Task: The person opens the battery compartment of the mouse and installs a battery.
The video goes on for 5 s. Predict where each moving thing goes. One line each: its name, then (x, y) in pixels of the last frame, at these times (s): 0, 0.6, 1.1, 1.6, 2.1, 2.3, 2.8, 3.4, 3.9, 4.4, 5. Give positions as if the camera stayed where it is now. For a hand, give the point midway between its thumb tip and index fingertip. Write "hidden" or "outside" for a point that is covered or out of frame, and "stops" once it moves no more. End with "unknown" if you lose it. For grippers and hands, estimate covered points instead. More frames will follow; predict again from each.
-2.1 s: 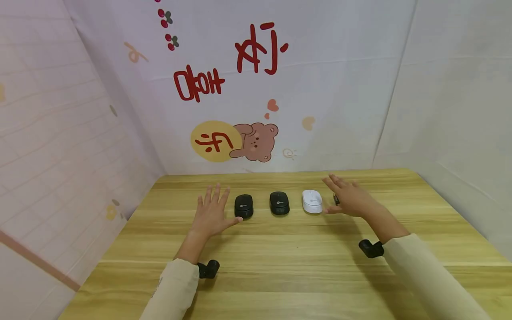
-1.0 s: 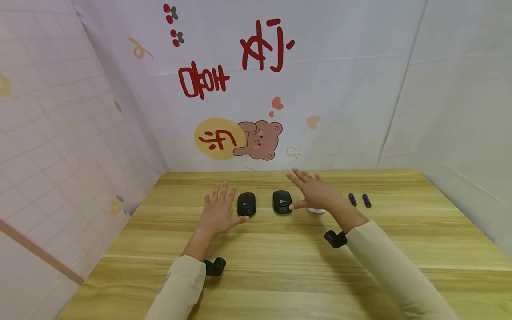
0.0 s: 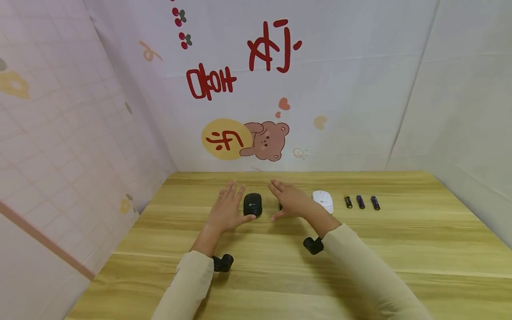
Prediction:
black wireless mouse: (253, 204) (253, 204) (253, 204) (253, 206) (252, 206) (253, 205) (257, 199) (261, 198) (263, 199) (266, 200) (267, 204)
left hand: (250, 202) (254, 207) (255, 210) (251, 211) (247, 208) (248, 206) (251, 201) (257, 193) (261, 189) (264, 189) (267, 193)
right hand: (270, 202) (258, 210) (254, 216) (252, 215) (252, 214) (255, 209) (260, 197) (264, 190) (265, 187) (267, 189) (267, 196)

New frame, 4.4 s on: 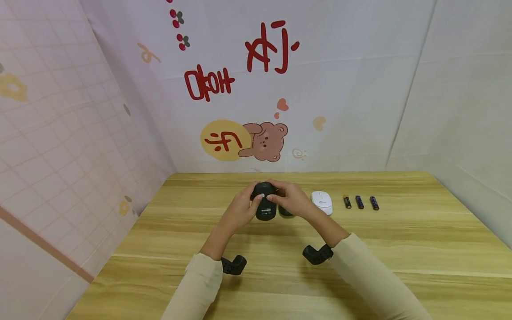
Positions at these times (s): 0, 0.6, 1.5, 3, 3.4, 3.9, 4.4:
black wireless mouse: (265, 201) (266, 205) (268, 205) (267, 208) (267, 209) (269, 213) (255, 215)
black battery cover: (264, 188) (266, 191) (268, 189) (271, 181) (271, 180) (274, 167) (291, 158)
left hand: (263, 190) (266, 194) (268, 194) (268, 196) (268, 197) (269, 201) (255, 203)
right hand: (266, 190) (266, 196) (269, 198) (270, 196) (270, 194) (271, 181) (285, 171)

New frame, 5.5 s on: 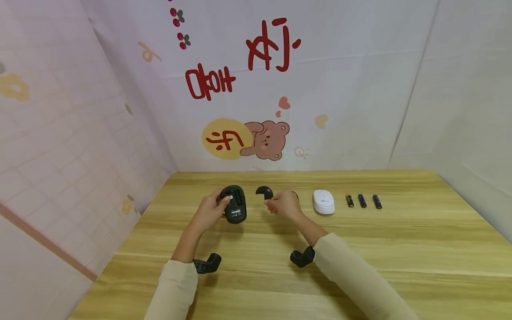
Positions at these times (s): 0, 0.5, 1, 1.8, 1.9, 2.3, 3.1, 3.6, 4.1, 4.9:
black battery cover: (266, 191) (261, 206) (259, 210) (259, 213) stops
left hand: (230, 194) (231, 193) (234, 192) (235, 193) (235, 193) (238, 194) stops
right hand: (267, 206) (262, 218) (262, 222) (262, 225) (262, 224) (263, 215) (303, 191) (343, 190) (350, 196) (351, 201)

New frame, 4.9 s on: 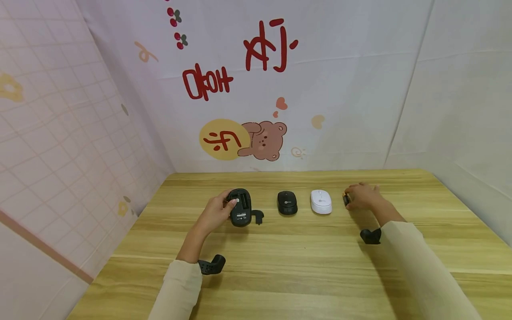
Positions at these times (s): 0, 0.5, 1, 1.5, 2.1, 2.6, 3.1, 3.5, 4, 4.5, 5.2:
black wireless mouse: (240, 207) (241, 207) (242, 207) (243, 208) (245, 208) (246, 208) (246, 209) (247, 209) (248, 209) (252, 210) (258, 209)
black and gold battery: (346, 199) (343, 195) (339, 184) (321, 182) (303, 188) (295, 191) (281, 195) (275, 199) (272, 200) (268, 195) (268, 194)
left hand: (237, 196) (239, 196) (239, 197) (240, 196) (242, 196) (243, 197) (244, 198) (245, 198) (246, 198) (251, 198) (258, 198)
right hand: (348, 200) (346, 196) (340, 187) (323, 184) (304, 189) (296, 192) (281, 196) (275, 201) (271, 200) (268, 192) (267, 192)

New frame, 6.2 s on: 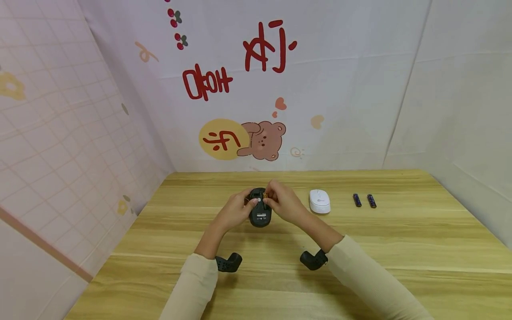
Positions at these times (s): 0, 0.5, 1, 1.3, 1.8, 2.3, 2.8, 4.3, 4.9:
black wireless mouse: (259, 207) (260, 205) (258, 205) (260, 206) (261, 205) (261, 205) (261, 206) (249, 207) (233, 208)
black and gold battery: (265, 199) (264, 198) (262, 199) (264, 200) (265, 199) (265, 199) (265, 199) (253, 200) (238, 202)
left hand: (259, 195) (259, 192) (257, 193) (259, 194) (260, 193) (259, 193) (260, 193) (245, 195) (230, 195)
right hand: (266, 198) (265, 194) (264, 196) (265, 197) (266, 196) (265, 195) (266, 198) (284, 192) (296, 188)

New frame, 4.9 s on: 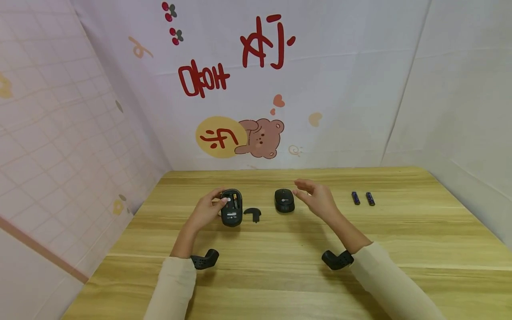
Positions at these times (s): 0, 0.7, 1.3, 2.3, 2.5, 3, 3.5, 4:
left hand: (227, 195) (222, 197) (222, 199) (224, 199) (223, 199) (221, 201) (220, 196) (246, 189)
right hand: (295, 187) (298, 184) (311, 180) (313, 180) (313, 181) (311, 182) (307, 183) (295, 193)

